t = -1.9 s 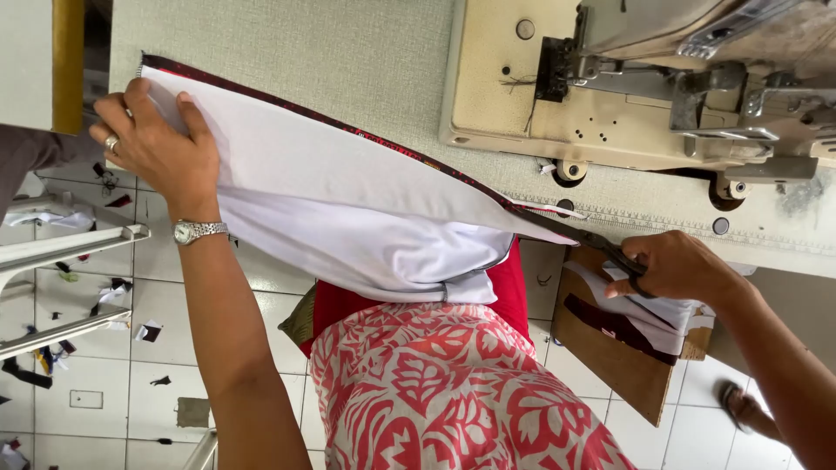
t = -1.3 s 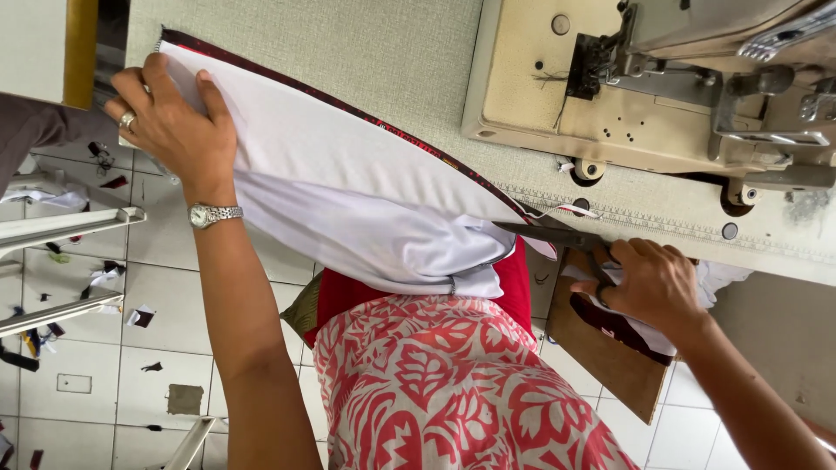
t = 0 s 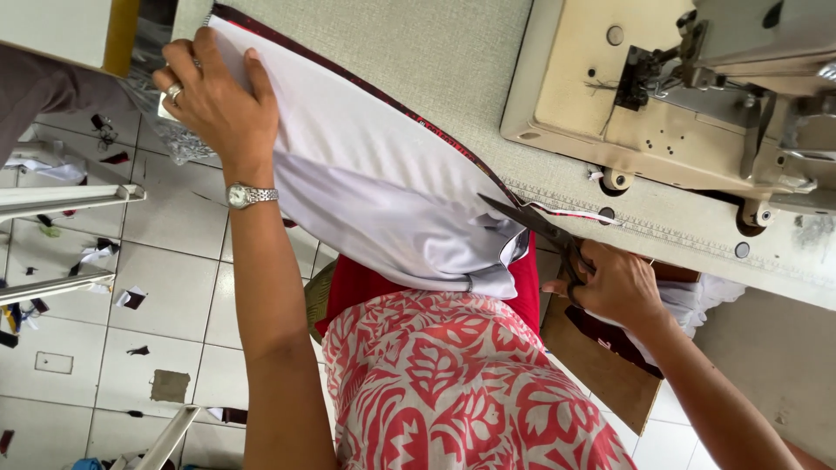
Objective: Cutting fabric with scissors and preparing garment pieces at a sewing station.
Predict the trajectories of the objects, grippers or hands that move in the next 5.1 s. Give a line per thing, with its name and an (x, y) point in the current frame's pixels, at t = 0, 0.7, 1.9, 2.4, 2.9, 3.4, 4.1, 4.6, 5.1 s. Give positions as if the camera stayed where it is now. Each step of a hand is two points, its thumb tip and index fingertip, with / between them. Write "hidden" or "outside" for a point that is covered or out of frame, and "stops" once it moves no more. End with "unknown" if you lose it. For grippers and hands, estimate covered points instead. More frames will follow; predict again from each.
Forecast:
dark metal tailor's scissors: (555, 236) (553, 234) (520, 203) (507, 191) (486, 182) (456, 162) (426, 145) (421, 141) (367, 117)
white jersey with red and black print: (379, 183) (367, 183) (362, 184) (359, 185) (354, 182) (349, 185) (352, 194) (343, 192) (342, 203)
left hand: (250, 51)/(211, 34) (247, 51)/(204, 35) (242, 52)/(198, 34) (242, 55)/(198, 37) (241, 57)/(196, 40) (233, 54)/(191, 39) (236, 56)/(190, 38) (232, 56)/(187, 37) (227, 57)/(185, 42)
right hand: (545, 287)/(596, 277) (546, 292)/(593, 283) (521, 263)/(567, 246) (513, 255)/(559, 234) (489, 239)/(537, 222) (457, 220)/(506, 198) (429, 207)/(481, 183) (425, 194)/(474, 171) (374, 177)/(425, 159)

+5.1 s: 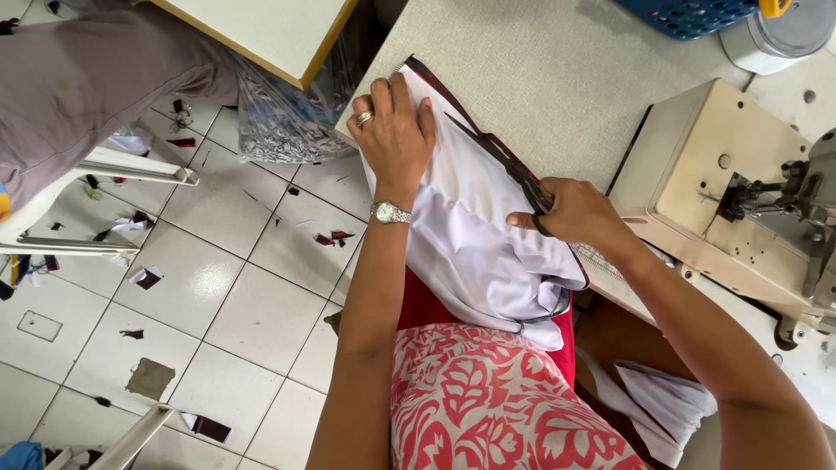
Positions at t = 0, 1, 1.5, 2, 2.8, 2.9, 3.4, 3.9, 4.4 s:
dark metal tailor's scissors: (515, 170) (502, 152) (506, 153) (491, 137) (490, 82) (507, 99) (656, 389) (754, 311) (763, 310)
white jersey with red and black print: (473, 235) (472, 234) (474, 230) (476, 234) (475, 236) (483, 233) (490, 232) (613, 328) (756, 409)
left hand: (423, 97)/(395, 78) (422, 95)/(394, 77) (422, 95)/(394, 74) (424, 101)/(394, 75) (424, 101)/(392, 72) (427, 100)/(393, 68) (424, 98)/(424, 87) (617, 294)/(619, 287) (677, 426)/(666, 384)
right hand: (507, 219)/(554, 215) (493, 199)/(539, 191) (503, 203)/(552, 183) (480, 177)/(521, 171) (488, 136)/(513, 135) (497, 148)/(512, 146) (661, 431)/(677, 411) (778, 361)/(784, 333) outside/(827, 446)

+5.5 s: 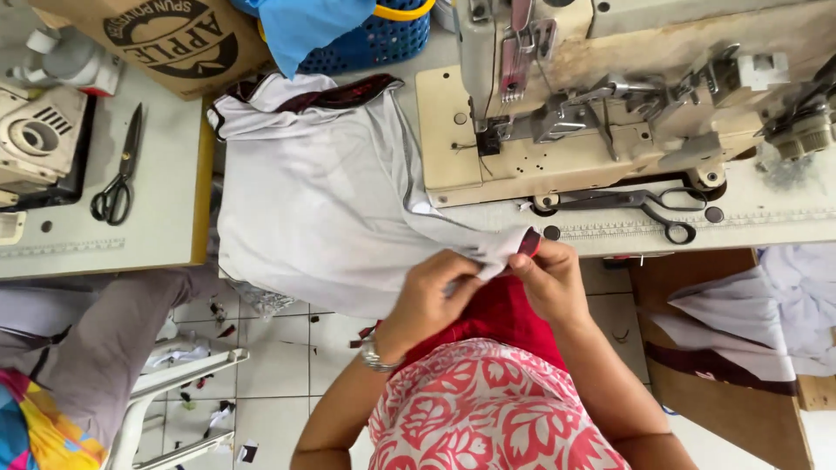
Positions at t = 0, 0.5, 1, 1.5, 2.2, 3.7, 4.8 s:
white jersey with red and black print: (340, 202) (343, 191) (349, 175) (350, 187) (348, 179) (341, 179) (321, 196)
left hand: (489, 278)/(485, 272) (372, 180)/(375, 190) (394, 204)/(400, 182) (455, 147)/(451, 141) (481, 93)/(481, 88) (451, 137)/(448, 139) (338, 287)/(357, 296)
right hand: (505, 253)/(510, 265) (494, 274)/(494, 279) (498, 263)/(506, 225) (516, 264)/(504, 278) (515, 214)/(497, 226) (471, 260)/(468, 271) (393, 250)/(373, 227)

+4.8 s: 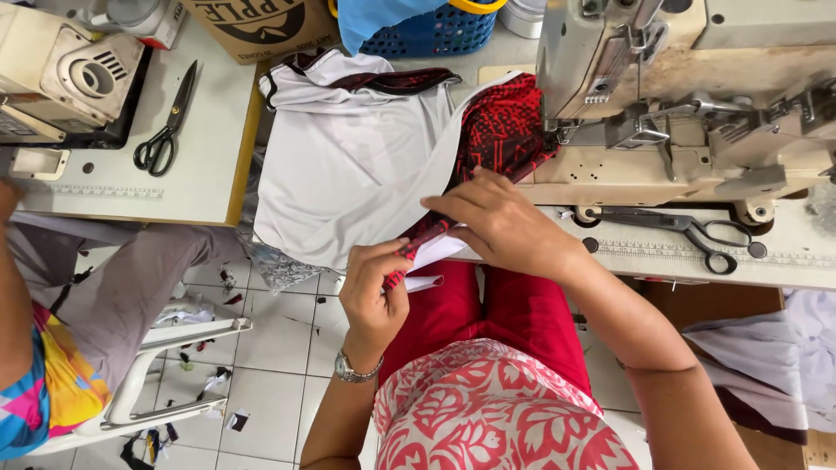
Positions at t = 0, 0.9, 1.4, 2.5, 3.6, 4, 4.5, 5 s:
white jersey with red and black print: (385, 163) (414, 150) (410, 146) (394, 170) (421, 187) (422, 166) (411, 149) (399, 147)
left hand: (391, 256)/(409, 267) (548, 202)/(541, 158) (545, 166)/(534, 110) (404, 284)/(411, 264) (464, 432)/(497, 396) (541, 232)/(535, 184) (541, 183)/(532, 127) (536, 147)/(530, 88)
right hand: (444, 229)/(428, 203) (536, 283)/(528, 283) (547, 219)/(537, 221) (540, 166)/(529, 160) (528, 330)/(510, 318) (537, 324)/(525, 316) (550, 269)/(529, 259) (543, 196)/(531, 197)

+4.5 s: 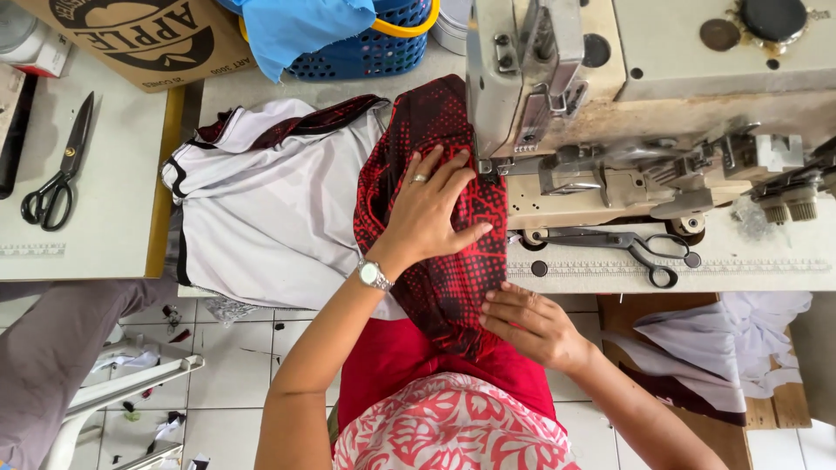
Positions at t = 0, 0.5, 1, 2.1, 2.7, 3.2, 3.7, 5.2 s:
white jersey with red and black print: (346, 209) (335, 204) (330, 206) (299, 237) (350, 201) (346, 183) (325, 187) (354, 202)
left hand: (489, 230)/(474, 172) (481, 191)/(470, 127) (478, 316)/(452, 280) (348, 292)/(335, 294) (493, 260)/(485, 224) (489, 216)/(474, 180) (462, 154)/(449, 129) (491, 282)/(490, 257)
right hand: (503, 339)/(482, 322) (490, 255)/(478, 254) (501, 216)/(473, 216) (389, 283)/(377, 262) (493, 322)/(491, 326) (495, 264)/(483, 265) (491, 219)/(477, 214) (503, 357)/(486, 345)

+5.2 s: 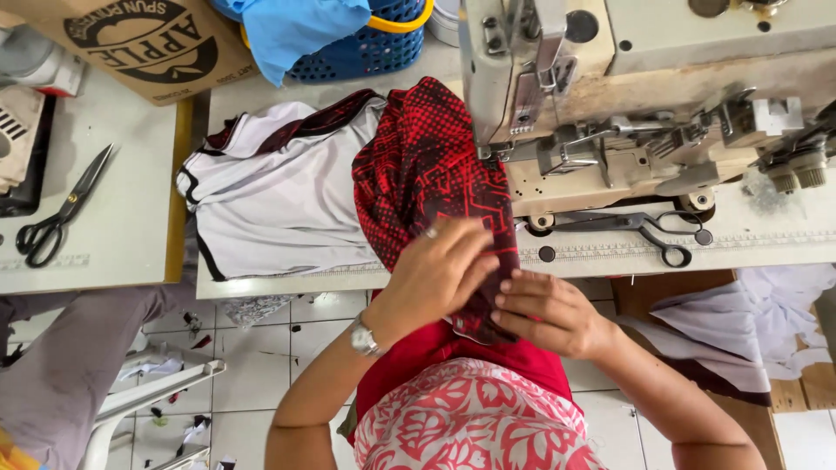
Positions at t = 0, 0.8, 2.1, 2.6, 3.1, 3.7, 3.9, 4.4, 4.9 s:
white jersey with red and black print: (359, 189) (354, 174) (322, 192) (325, 207) (345, 219) (352, 192) (350, 185) (333, 171) (351, 174)
left hand: (497, 260)/(495, 236) (488, 192)/(474, 167) (340, 249)/(329, 219) (324, 291)/(325, 279) (477, 378)/(481, 359) (482, 206)/(471, 178) (481, 196)/(462, 156) (472, 164)/(445, 102) (388, 258)/(382, 237)
right hand: (511, 331)/(494, 322) (505, 260)/(487, 257) (491, 197)/(483, 190) (486, 200)/(483, 190) (497, 360)/(480, 349) (503, 321)/(492, 317) (499, 294)/(489, 292) (494, 221)/(482, 224) (502, 197)/(483, 193)

